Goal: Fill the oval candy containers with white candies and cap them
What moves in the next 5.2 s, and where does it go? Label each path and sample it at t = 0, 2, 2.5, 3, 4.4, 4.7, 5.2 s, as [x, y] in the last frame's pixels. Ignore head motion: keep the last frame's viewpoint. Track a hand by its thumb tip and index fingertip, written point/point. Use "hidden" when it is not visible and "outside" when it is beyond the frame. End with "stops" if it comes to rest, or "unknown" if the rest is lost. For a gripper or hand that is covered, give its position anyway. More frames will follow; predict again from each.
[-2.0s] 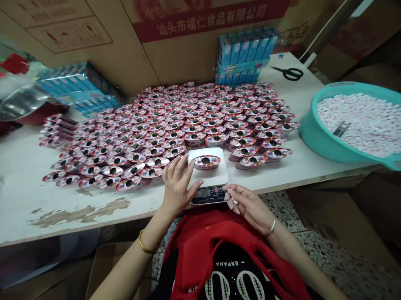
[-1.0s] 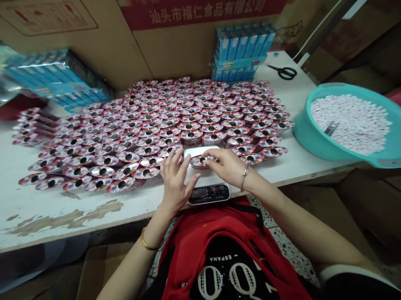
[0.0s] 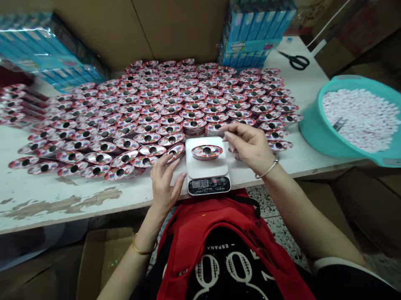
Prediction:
oval pink candy container: hidden hidden hidden outside [205, 154] stops
left hand: [184, 173]/[181, 160] outside [8, 130]/[7, 123] outside [171, 185]/[172, 178] stops

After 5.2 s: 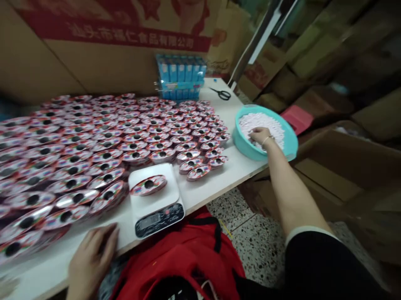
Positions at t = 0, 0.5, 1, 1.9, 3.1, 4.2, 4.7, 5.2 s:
handful of white candies: hidden [175, 163] [154, 180] [156, 177] hidden hidden hidden hidden
right hand: [255, 132]/[258, 132] [175, 166]/[176, 162] [159, 180]/[152, 182] [153, 180]/[147, 178] [163, 201]/[158, 185] [251, 131]/[254, 132] [155, 183]/[154, 187] [172, 166]/[181, 167]

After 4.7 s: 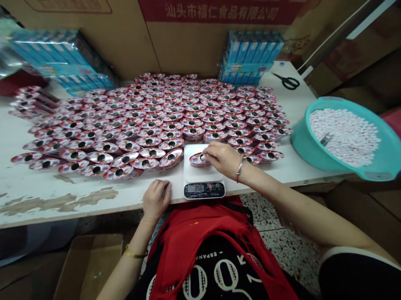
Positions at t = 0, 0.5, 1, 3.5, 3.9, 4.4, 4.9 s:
oval pink candy container: hidden hidden hidden [40, 110] [202, 156] stops
left hand: [170, 186]/[170, 184] [170, 186]/[170, 184] [170, 185]/[170, 184] [41, 114]/[44, 115] [202, 160]/[198, 159] [174, 182]/[173, 180] [169, 187]/[169, 180]
right hand: [204, 156]/[202, 159] [229, 142]/[234, 145] [214, 149]/[220, 152] unknown

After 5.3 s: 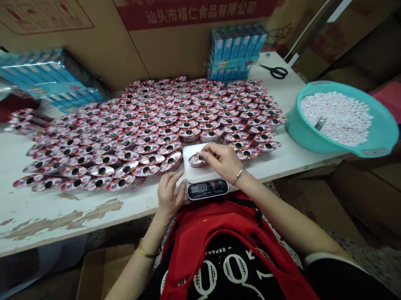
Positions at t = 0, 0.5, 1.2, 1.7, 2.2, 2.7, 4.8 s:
handful of white candies: hidden hidden hidden [205, 153] [210, 151] [216, 150] hidden
left hand: [184, 182]/[184, 172] [199, 168]/[201, 151] [174, 185]/[174, 177] [173, 186]/[172, 180] [173, 186]/[172, 182] [174, 186]/[172, 182] [11, 134]/[18, 131]
right hand: [200, 151]/[202, 156] [302, 108]/[295, 111] [307, 108]/[313, 116] [205, 153]/[205, 157] [199, 145]/[199, 146] [215, 147]/[215, 146] unknown

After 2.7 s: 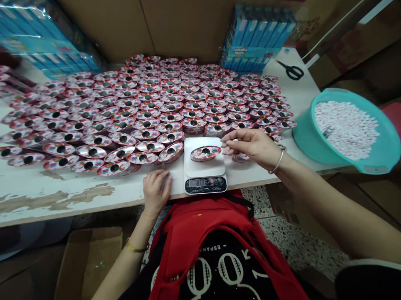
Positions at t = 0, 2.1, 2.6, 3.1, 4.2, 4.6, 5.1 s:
oval pink candy container: hidden hidden outside [29, 209] [162, 186] [165, 188] [208, 154]
oval pink candy container: hidden hidden outside [31, 189] [160, 174] stops
handful of white candies: [224, 146] hidden hidden hidden [268, 165] [264, 175] [242, 186]
left hand: [170, 178]/[169, 173] outside outside [34, 205]/[55, 194] [153, 200]/[155, 190] [164, 194]/[165, 192] [211, 159]/[208, 157]

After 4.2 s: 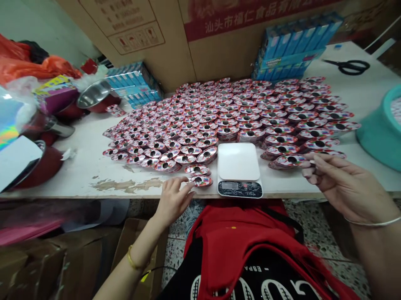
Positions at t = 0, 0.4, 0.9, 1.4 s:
oval pink candy container: [199, 181] [202, 182] [241, 155] [241, 156]
handful of white candies: [311, 165] [307, 176] [280, 188] [278, 186]
left hand: [192, 191]/[194, 183] [201, 186]/[202, 185] [244, 159]/[241, 158] [210, 189]/[211, 183]
right hand: [311, 163]/[306, 157] [307, 169]/[298, 167] [283, 183]/[277, 183] [278, 178]/[274, 182]

